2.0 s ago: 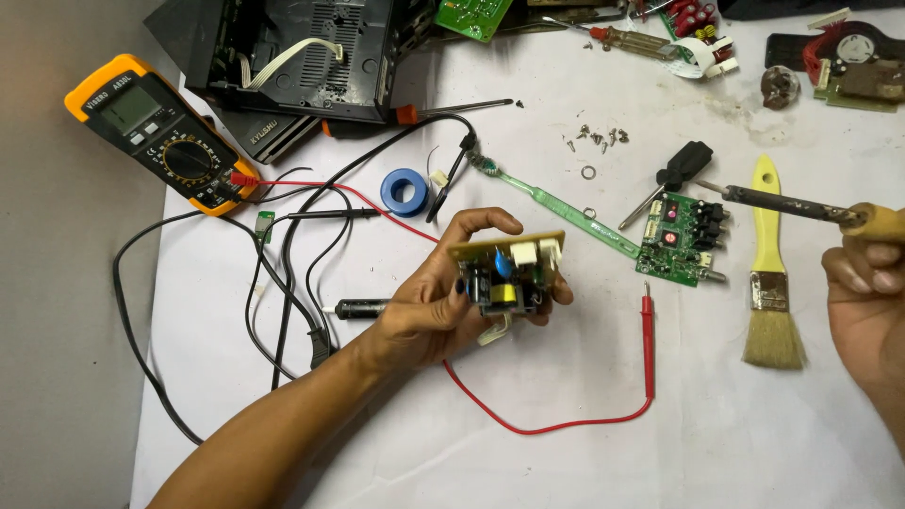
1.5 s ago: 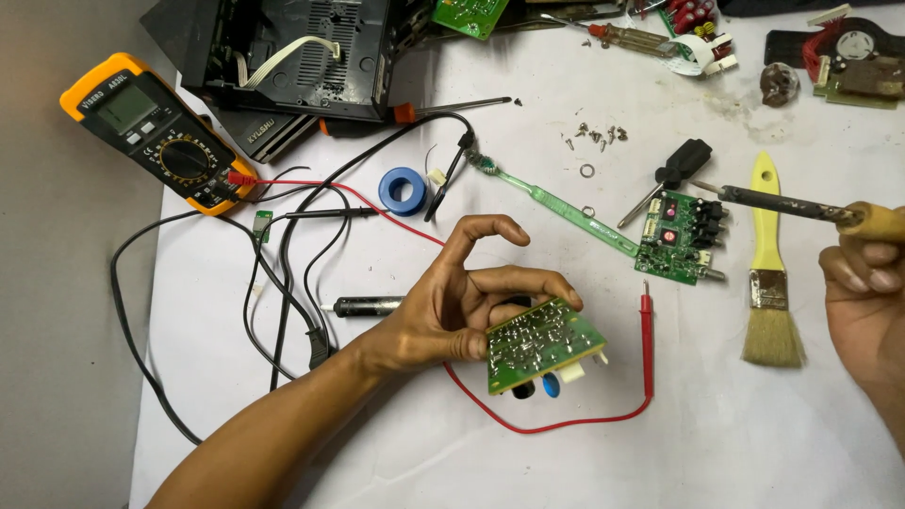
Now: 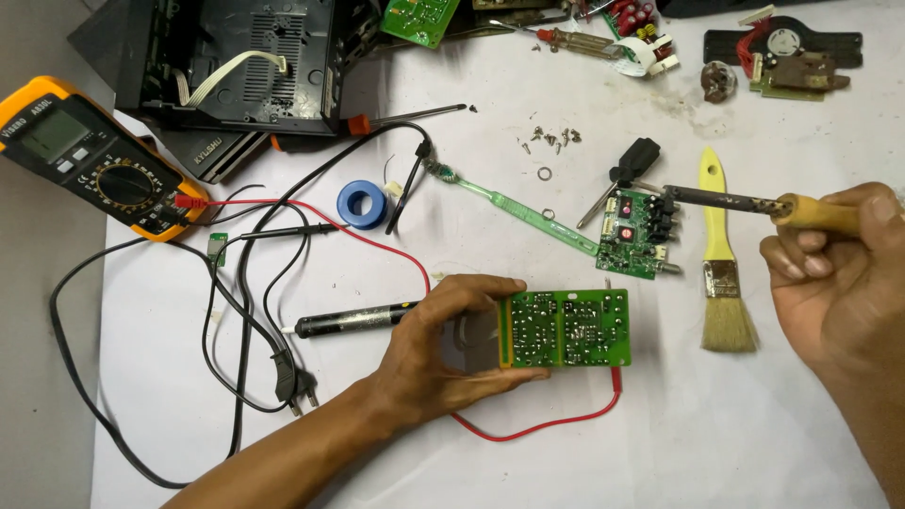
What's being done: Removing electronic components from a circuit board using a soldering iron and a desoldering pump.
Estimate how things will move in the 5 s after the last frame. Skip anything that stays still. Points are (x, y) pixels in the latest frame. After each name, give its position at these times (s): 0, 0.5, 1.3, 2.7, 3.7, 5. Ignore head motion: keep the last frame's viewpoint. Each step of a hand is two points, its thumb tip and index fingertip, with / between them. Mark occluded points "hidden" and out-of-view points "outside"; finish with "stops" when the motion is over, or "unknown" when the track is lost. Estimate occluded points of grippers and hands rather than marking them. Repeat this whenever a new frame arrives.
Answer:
green circuit board with yellow edge: (566, 328) (554, 312) (548, 305) (525, 260) (498, 242) (523, 271)
wooden-handled soldering iron: (781, 209) (778, 213) (778, 217) (780, 215) (774, 219) (715, 271)
left hand: (538, 381)/(485, 305) (532, 366)/(468, 286) (526, 358)/(464, 272) (494, 294)/(449, 236) (486, 288)/(431, 226) (520, 306)/(475, 253)
right hand: (869, 200)/(837, 218) (871, 204)/(835, 221) (872, 207)/(838, 221) (886, 202)/(842, 219) (880, 210)/(839, 228) (758, 261)/(765, 265)

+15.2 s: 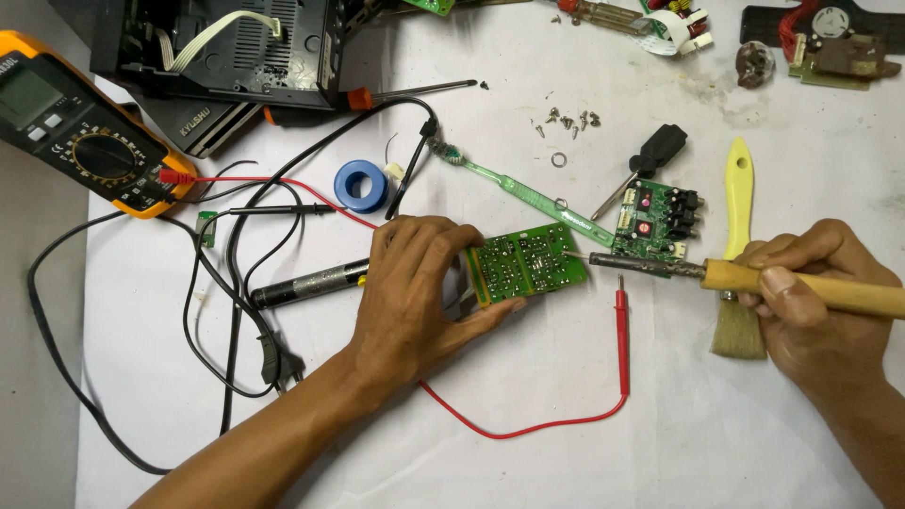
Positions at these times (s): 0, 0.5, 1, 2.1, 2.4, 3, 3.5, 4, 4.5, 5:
left hand: (525, 296)/(477, 240) (523, 298)/(479, 242) (517, 295)/(484, 235) (513, 285)/(486, 217) stops
right hand: (769, 273)/(779, 275) (768, 272)/(778, 274) (778, 255)/(786, 262) (784, 257)/(790, 264) (785, 258)/(786, 263) (784, 260)/(787, 265) (784, 258)/(788, 266) (785, 258)/(787, 266) (778, 268)/(783, 267) (774, 269)/(784, 274)

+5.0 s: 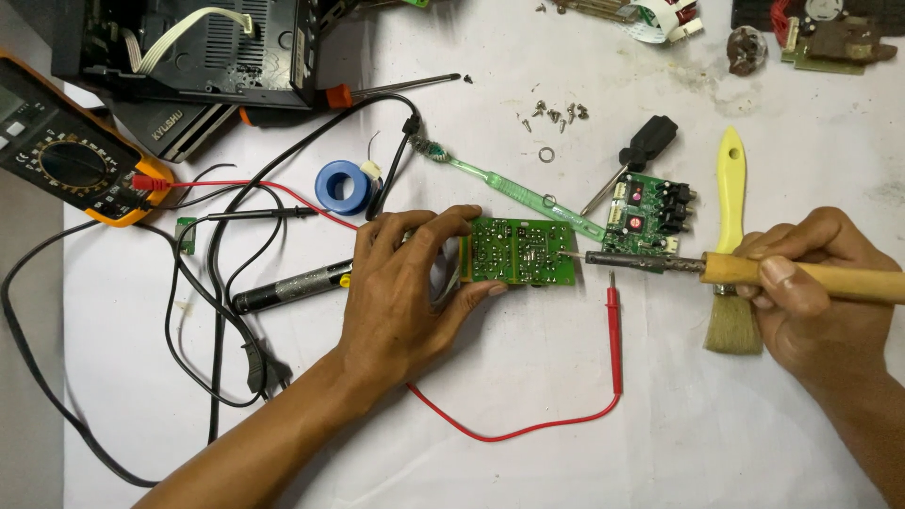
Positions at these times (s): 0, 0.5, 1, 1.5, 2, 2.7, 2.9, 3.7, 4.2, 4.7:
wooden-handled soldering iron: (721, 269) (720, 268) (721, 270) (719, 269) (726, 261) (724, 262) (723, 262) (725, 261) (735, 254) (736, 253)
right hand: (768, 261)/(778, 266) (766, 264)/(777, 269) (766, 260)/(776, 270) (763, 262)/(776, 266) (774, 248)/(779, 255) (775, 249)/(779, 256) (771, 250)/(785, 256) (774, 250)/(779, 255) (787, 241)/(792, 248) (789, 237)/(792, 248)

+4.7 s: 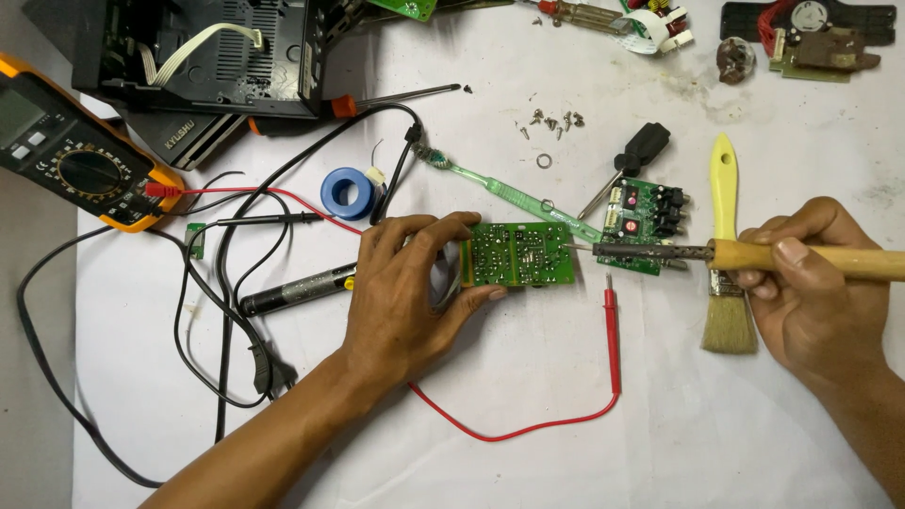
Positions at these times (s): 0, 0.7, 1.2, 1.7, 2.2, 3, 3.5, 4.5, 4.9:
wooden-handled soldering iron: (730, 254) (717, 260) (766, 226) (750, 241) (735, 257) (725, 266) (726, 265) (851, 173) (893, 142)
left hand: (505, 291)/(471, 223) (506, 290)/(473, 222) (505, 292)/(471, 228) (506, 292)/(469, 242) stops
right hand: (780, 239)/(783, 249) (764, 248)/(767, 255) (835, 216)/(841, 227) unknown

